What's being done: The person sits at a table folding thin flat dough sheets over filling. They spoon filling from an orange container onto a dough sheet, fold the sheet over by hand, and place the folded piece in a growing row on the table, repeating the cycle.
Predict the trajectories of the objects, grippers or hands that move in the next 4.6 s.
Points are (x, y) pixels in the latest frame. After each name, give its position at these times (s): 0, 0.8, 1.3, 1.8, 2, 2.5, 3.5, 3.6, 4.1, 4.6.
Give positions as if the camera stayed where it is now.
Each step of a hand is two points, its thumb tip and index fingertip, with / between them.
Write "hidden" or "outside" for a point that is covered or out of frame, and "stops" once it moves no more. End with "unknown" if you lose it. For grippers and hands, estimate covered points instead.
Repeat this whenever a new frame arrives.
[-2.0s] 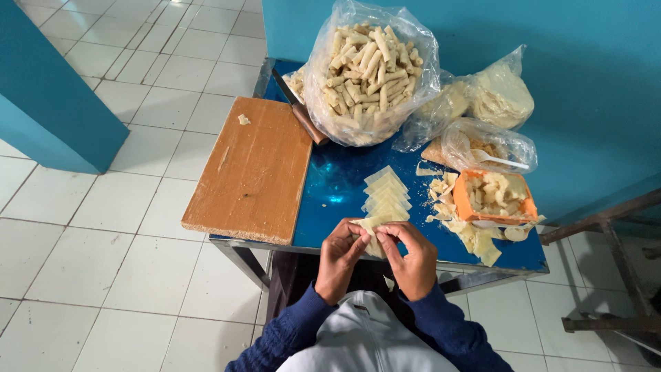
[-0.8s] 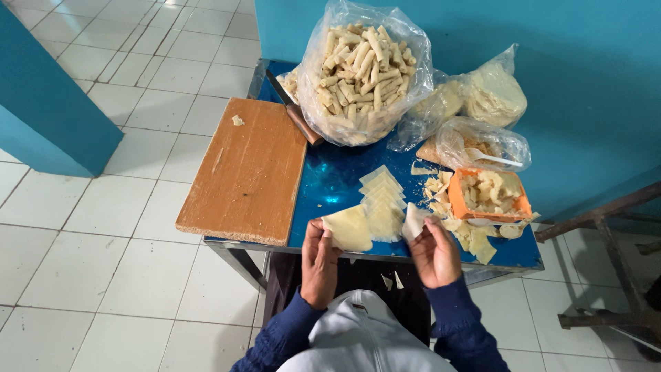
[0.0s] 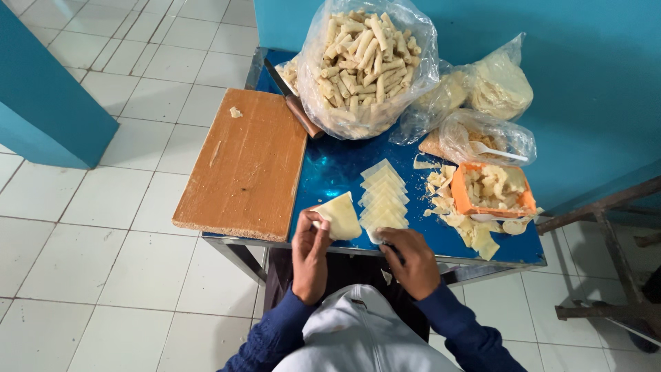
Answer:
stack of pale dough sheets: (339, 217) (313, 203) (272, 194) stops
thin dough sheet: hidden (411, 206) (384, 230) stops
left hand: (327, 222)/(325, 220) (298, 208)/(303, 191) (318, 224)/(324, 204) (377, 264)/(378, 233) stops
right hand: (383, 245)/(380, 232) (420, 206)/(422, 203) (385, 244)/(379, 236) (429, 234)/(423, 228) (496, 222)/(501, 196) (485, 222)/(501, 210) (476, 223)/(486, 205) (444, 232)/(437, 212) (418, 232)/(389, 213) (415, 238)/(376, 217)

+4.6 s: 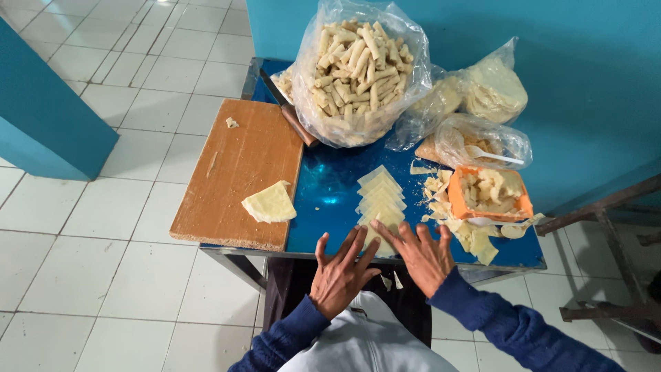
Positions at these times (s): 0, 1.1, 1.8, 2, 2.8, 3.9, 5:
left hand: (377, 271)/(376, 240) (383, 230)/(368, 193) (383, 229)/(369, 200) (383, 225)/(366, 202) (375, 221)/(364, 199) (369, 226)/(364, 199) (364, 241)/(357, 206)
right hand: (415, 243)/(376, 223) (405, 209)/(381, 184) (413, 189)/(373, 171) (412, 175)/(369, 156) (482, 235)/(454, 203) (411, 215)/(386, 193) (414, 258)/(395, 229)

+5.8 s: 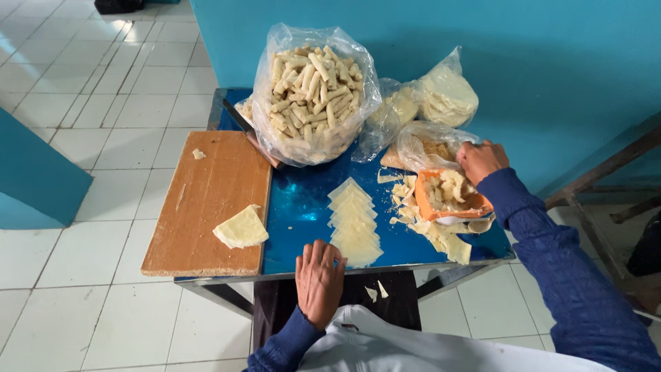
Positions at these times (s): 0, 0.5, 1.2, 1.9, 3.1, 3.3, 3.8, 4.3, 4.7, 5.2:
white plastic spoon: (452, 161) (449, 160) (451, 168) (379, 252) (444, 164) stops
left hand: (343, 260)/(337, 260) (343, 268)/(345, 259) (346, 259)/(344, 250) (347, 262)/(336, 243) (349, 258)/(344, 241) (351, 257)/(348, 243) (357, 260)/(352, 242) (363, 274)/(357, 246) (362, 274)/(357, 250) (356, 246)/(355, 246)
right hand: (452, 153)/(454, 154) (454, 151)/(450, 154) (462, 170)/(456, 163) (403, 260)/(389, 253) (383, 258)/(385, 249) (384, 256)/(386, 253) (384, 252)/(387, 251) (380, 258)/(376, 245) (376, 261)/(372, 255) (370, 243)/(367, 240)

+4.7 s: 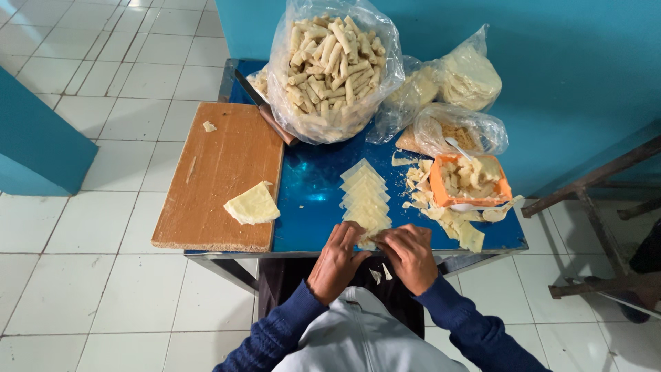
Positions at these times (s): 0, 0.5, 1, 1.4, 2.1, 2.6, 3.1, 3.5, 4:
thin dough sheet: (368, 238) (368, 229) (368, 230) (368, 227) (367, 223) (365, 211) (384, 173) (375, 47) hidden
left hand: (367, 256)/(365, 232) (363, 229)/(362, 228) (364, 236)/(362, 233) (364, 229)/(360, 228) (362, 242)/(361, 225) (372, 257)/(369, 229) (379, 258)/(376, 230) (376, 260)/(375, 230) (376, 262)/(378, 238)
right hand: (382, 245)/(379, 238) (377, 226)/(374, 222) (371, 237)/(372, 231) (370, 231)/(373, 226) (386, 235)/(371, 218) (372, 217)/(358, 185) (391, 172)/(388, 144) (402, 40)/(409, 8) (475, 130)/(470, 130)

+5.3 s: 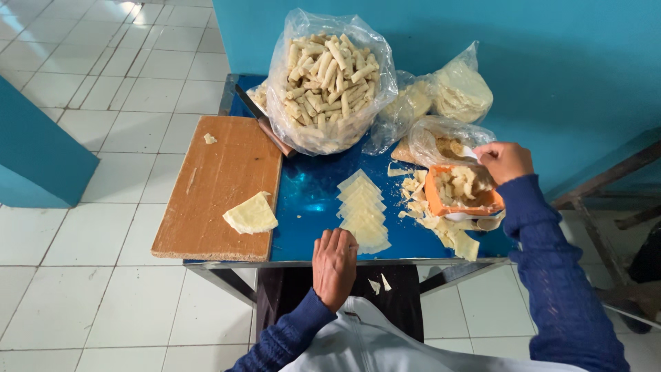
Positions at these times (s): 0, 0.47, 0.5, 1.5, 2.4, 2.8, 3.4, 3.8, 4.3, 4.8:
white plastic spoon: (470, 153) (390, 231) (389, 233) (465, 138) (460, 143) stops
left hand: (353, 245)/(351, 246) (353, 247)/(348, 236) (354, 247)/(348, 235) (364, 249)/(355, 231) (365, 256)/(364, 236) (367, 258)/(365, 240) (366, 243)/(363, 238) (365, 236)/(363, 237) (364, 233)/(362, 232) (366, 250)/(361, 234)
right hand: (474, 149)/(469, 146) (403, 230)/(397, 223) (399, 235)/(393, 229) (466, 140)/(467, 140) (385, 247)/(383, 237) (383, 242)/(383, 238) (373, 243)/(372, 236) (371, 243)/(375, 237) (371, 239)/(373, 231) (386, 241)/(371, 223)

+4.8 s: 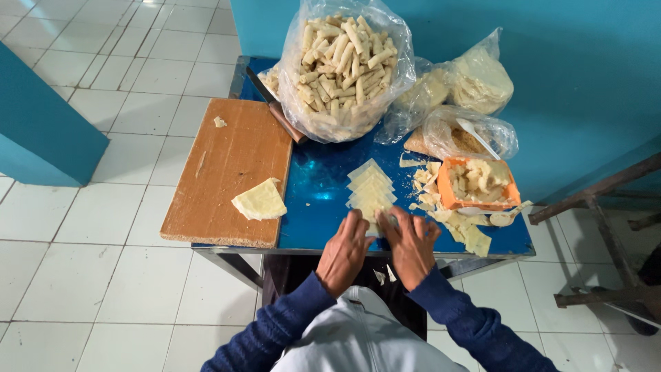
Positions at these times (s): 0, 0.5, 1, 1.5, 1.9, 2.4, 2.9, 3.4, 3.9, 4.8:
thin dough sheet: (373, 220) (375, 206) (381, 73) hidden hidden hidden hidden hidden hidden hidden
white plastic spoon: (475, 135) (475, 135) (475, 135) (475, 131) (485, 142) (487, 143) (399, 215) (390, 224) (470, 162) (483, 150)
left hand: (372, 241)/(368, 225) (383, 259)/(381, 226) (388, 261)/(391, 226) (376, 246)/(373, 228) (358, 232)/(351, 224) (358, 228)/(356, 224) (358, 229)/(359, 224) (360, 225)/(355, 217) (364, 226)/(360, 217) (369, 241)/(368, 218)
right hand: (393, 233)/(379, 214) (382, 210)/(370, 181) (388, 74)/(401, 41) (470, 137)/(481, 134) (499, 135)/(493, 138) (492, 136)/(487, 136) (414, 219)/(407, 215) (410, 239)/(393, 222) (482, 169)/(479, 163) (397, 226)/(398, 224)

